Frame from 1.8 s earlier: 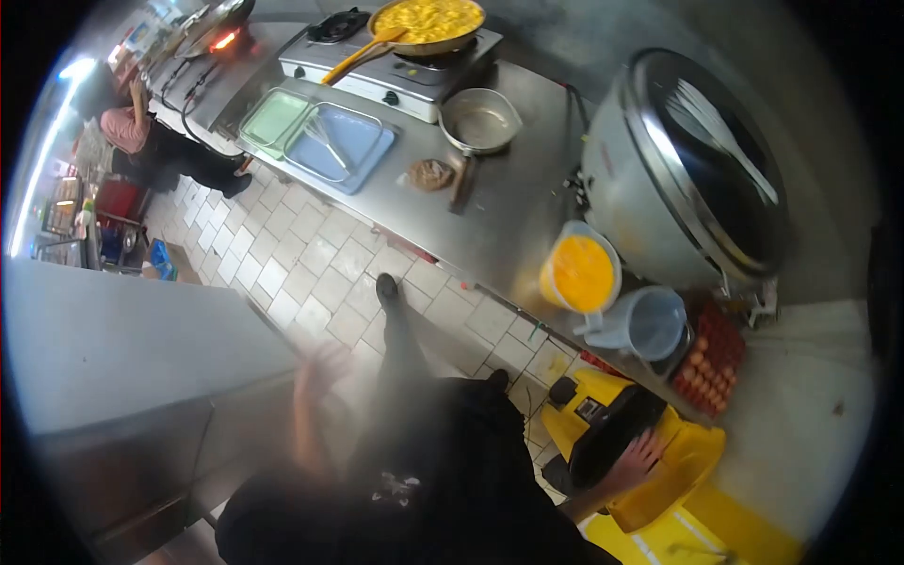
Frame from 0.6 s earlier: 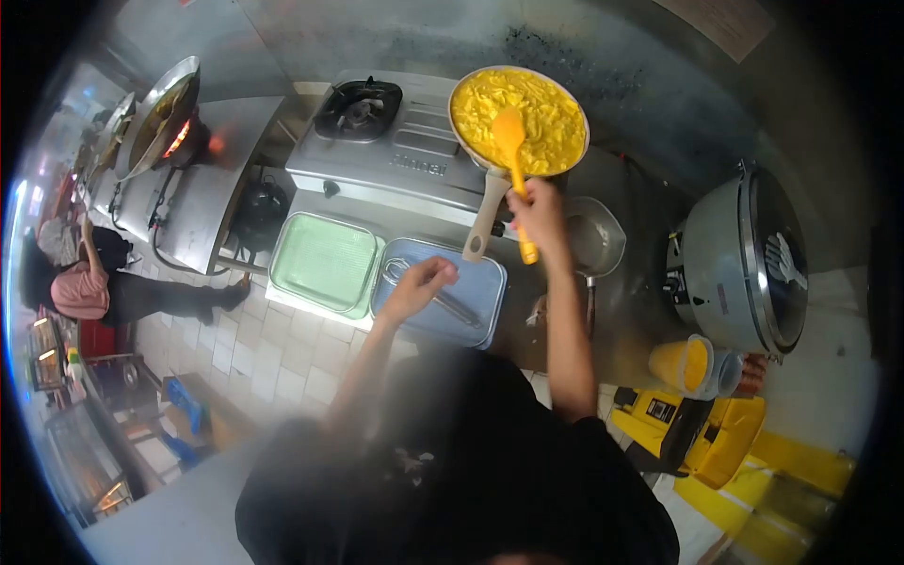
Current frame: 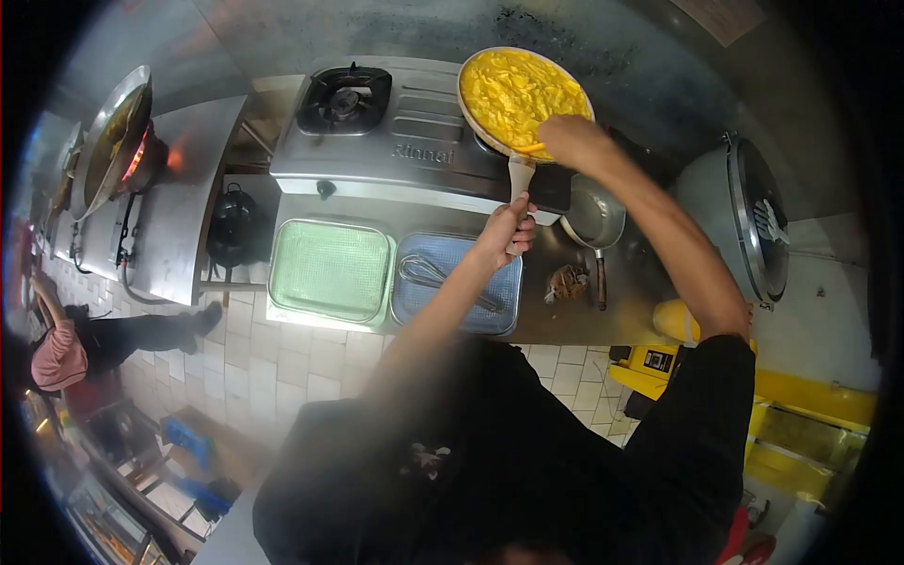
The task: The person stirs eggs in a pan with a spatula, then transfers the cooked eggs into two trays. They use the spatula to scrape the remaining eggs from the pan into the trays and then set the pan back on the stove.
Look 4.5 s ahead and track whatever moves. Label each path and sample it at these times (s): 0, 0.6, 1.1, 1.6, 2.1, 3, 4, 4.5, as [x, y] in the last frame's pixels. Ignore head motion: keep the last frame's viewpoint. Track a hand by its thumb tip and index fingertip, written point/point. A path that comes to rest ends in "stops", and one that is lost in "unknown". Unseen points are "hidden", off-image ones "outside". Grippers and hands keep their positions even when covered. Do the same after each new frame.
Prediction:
orange-yellow spatula: [534, 145] [556, 104] [583, 117] [551, 96] [565, 117] [575, 136] [572, 90] [562, 109]
right hand: [558, 147]/[559, 142] [584, 109]/[580, 105] [608, 107]/[607, 101] [575, 97]/[577, 95] [579, 113]/[582, 111] [598, 124]/[597, 122] [588, 75]/[593, 71] [575, 105]/[579, 98]

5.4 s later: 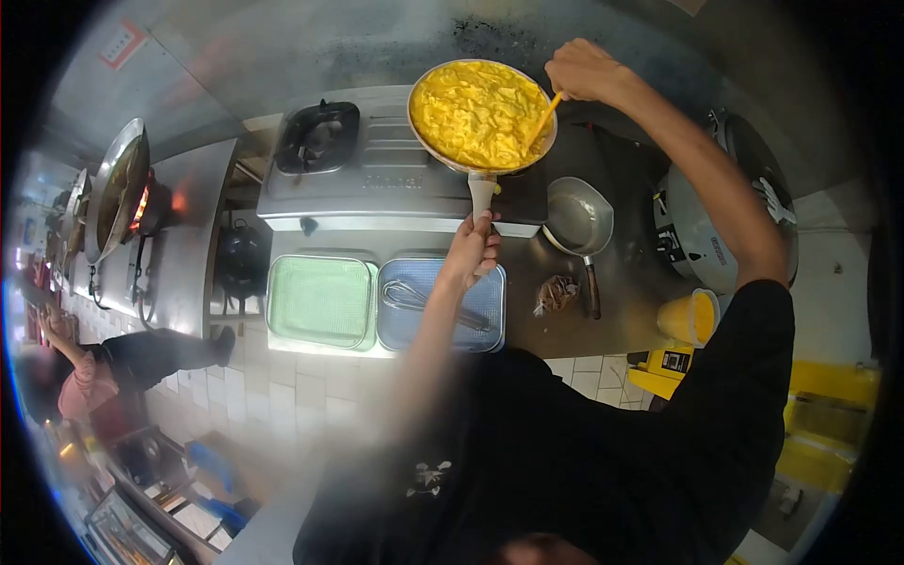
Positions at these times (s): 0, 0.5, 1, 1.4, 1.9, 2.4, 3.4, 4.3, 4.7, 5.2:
orange-yellow spatula: [547, 114] [502, 103] [564, 96] [535, 108] [539, 69] [533, 95] [515, 85] [491, 76] [439, 100] [471, 79]
right hand: [564, 84]/[568, 83] [523, 87]/[526, 85] [584, 74]/[581, 71] [555, 106]/[556, 106] [565, 67]/[567, 68] [547, 89]/[548, 86] [535, 68]/[534, 65] [502, 56]/[502, 56] [462, 76]/[463, 75] [494, 55]/[489, 51]

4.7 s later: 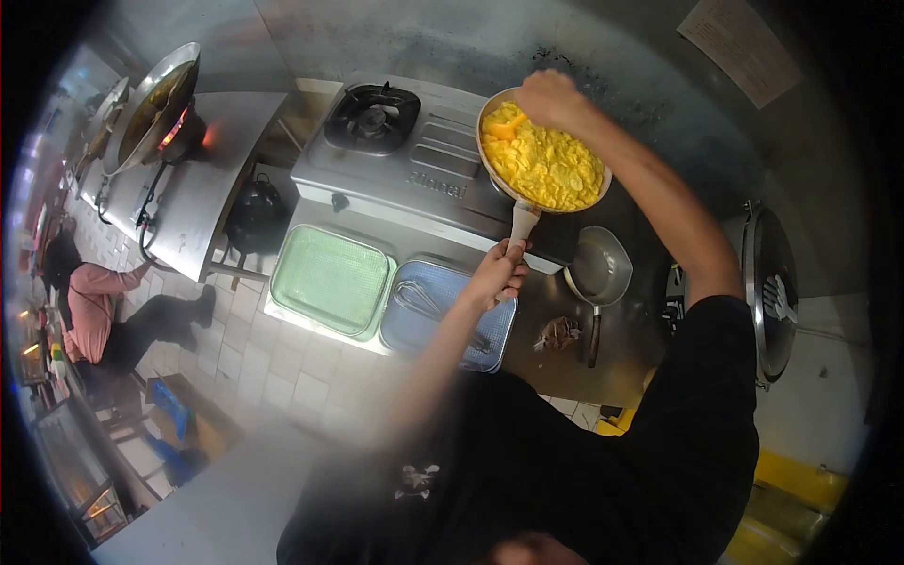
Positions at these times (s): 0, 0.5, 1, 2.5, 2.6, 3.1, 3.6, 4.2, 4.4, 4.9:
orange-yellow spatula: [511, 121] [548, 112] [548, 118] [562, 126] [565, 130] [566, 163] [580, 164] [585, 158] [595, 129] [602, 160]
right hand: [541, 106]/[541, 105] [578, 97]/[573, 91] [558, 111]/[555, 103] [587, 122]/[589, 122] [595, 125]/[599, 124] [587, 168]/[592, 167] [600, 166]/[607, 166] [598, 162]/[605, 159] [618, 136]/[623, 135] [630, 153]/[629, 146]

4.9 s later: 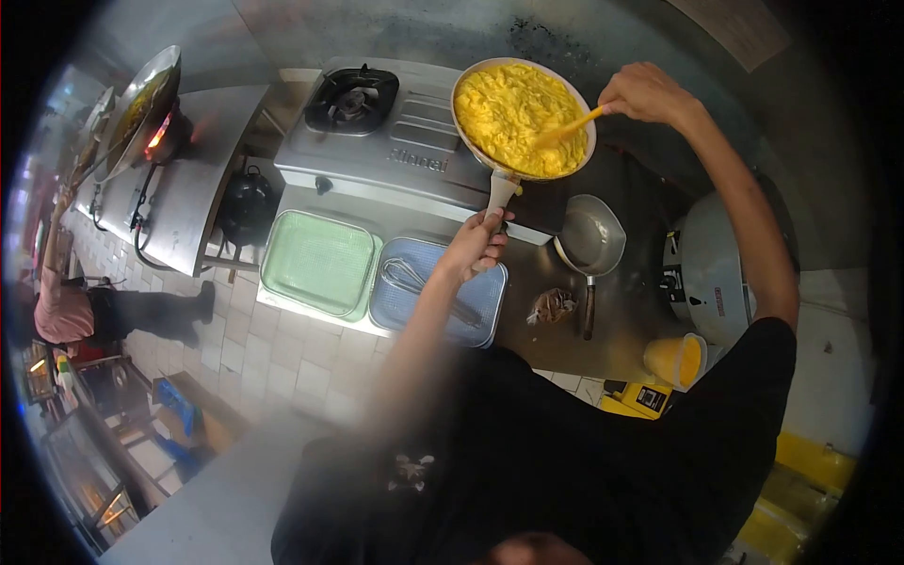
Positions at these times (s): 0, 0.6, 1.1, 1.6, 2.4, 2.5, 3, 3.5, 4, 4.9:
orange-yellow spatula: [581, 121] [570, 93] [562, 106] [524, 125] [513, 96] [515, 132] [541, 126] [542, 111] [593, 118] [587, 109]
left hand: [501, 210]/[512, 218] [501, 210]/[513, 218] [501, 210]/[513, 218] [501, 209]/[511, 217] [503, 209]/[512, 218] [503, 209]/[512, 218] [502, 209]/[512, 218] [502, 209]/[510, 219] [502, 210]/[511, 219] [486, 234]/[479, 237]
right hand: [609, 112]/[608, 106] [596, 90]/[596, 87] [585, 102]/[585, 95] [542, 110]/[545, 112] [550, 100]/[550, 99] [543, 115]/[545, 114] [560, 109]/[563, 111] [562, 100]/[572, 97] [608, 113]/[613, 113] [618, 111]/[617, 109]

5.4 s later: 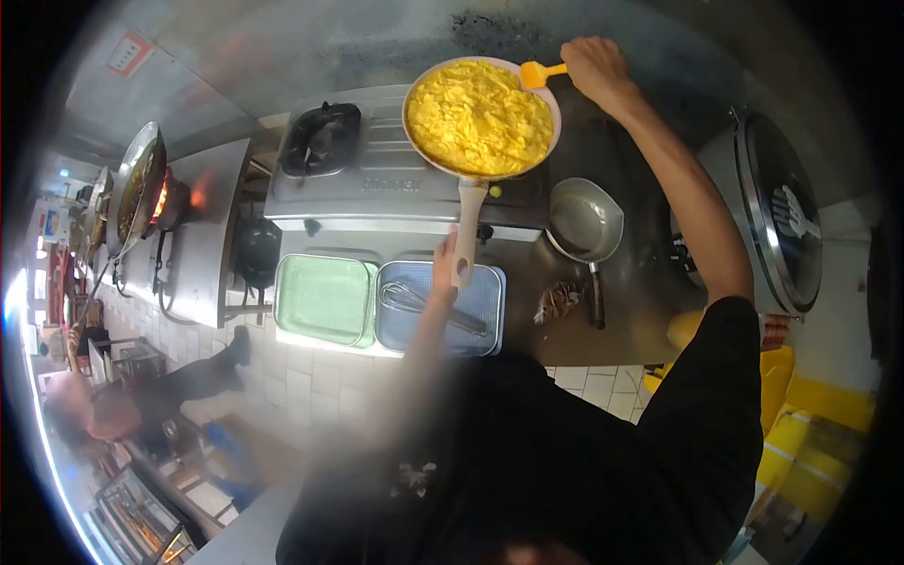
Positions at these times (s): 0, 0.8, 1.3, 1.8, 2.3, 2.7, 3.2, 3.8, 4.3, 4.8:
orange-yellow spatula: [552, 71] [524, 60] [477, 59] [493, 37] [486, 73] [464, 121] [415, 111] [513, 110] [515, 111] [499, 112]
right hand: [574, 57]/[575, 60] [554, 51]/[546, 46] [483, 58]/[478, 65] [510, 20]/[500, 24] [507, 47]/[493, 55] [484, 104]/[487, 105] [430, 98]/[436, 95] [536, 88]/[538, 88] [534, 107]/[543, 109] [525, 106]/[533, 105]

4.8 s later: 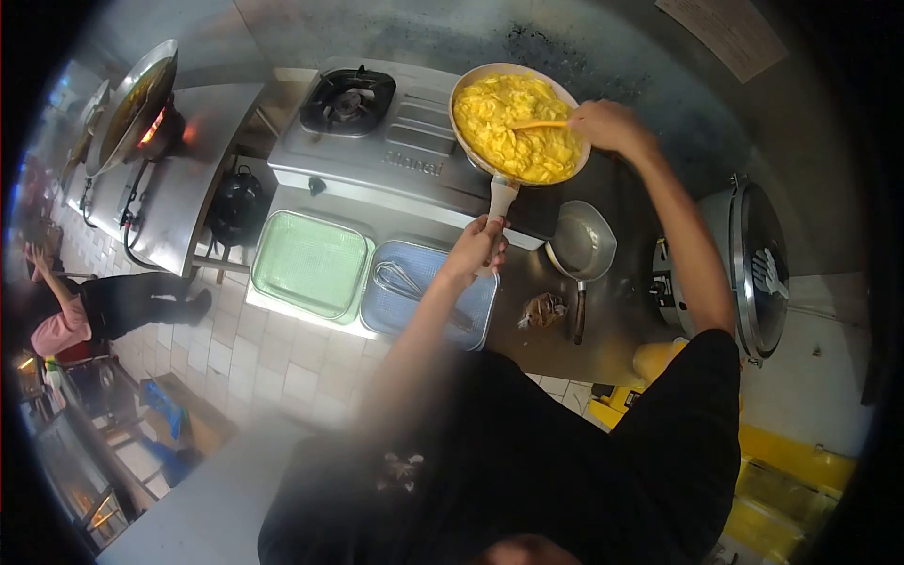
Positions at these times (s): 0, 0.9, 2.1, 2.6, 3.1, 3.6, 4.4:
frying pan with beige handle: [518, 124] [517, 125] [517, 125] [518, 124] [515, 124] [510, 131] [379, 274]
orange-yellow spatula: [545, 124] [561, 154] [576, 178] stops
metal wire whisk: [417, 290] [417, 290] [605, 328] stops
left hand: [500, 216]/[507, 227] [493, 209]/[508, 225] [494, 342]/[492, 338] [501, 231]/[503, 244] [492, 224]/[482, 233] [469, 235]/[457, 251] [346, 404]/[346, 414]
right hand: [575, 126]/[579, 128] [581, 153]/[592, 149] [597, 352]/[610, 347] [540, 255]/[521, 252] [482, 196]/[471, 207] [456, 210]/[451, 221] [334, 389]/[328, 400]

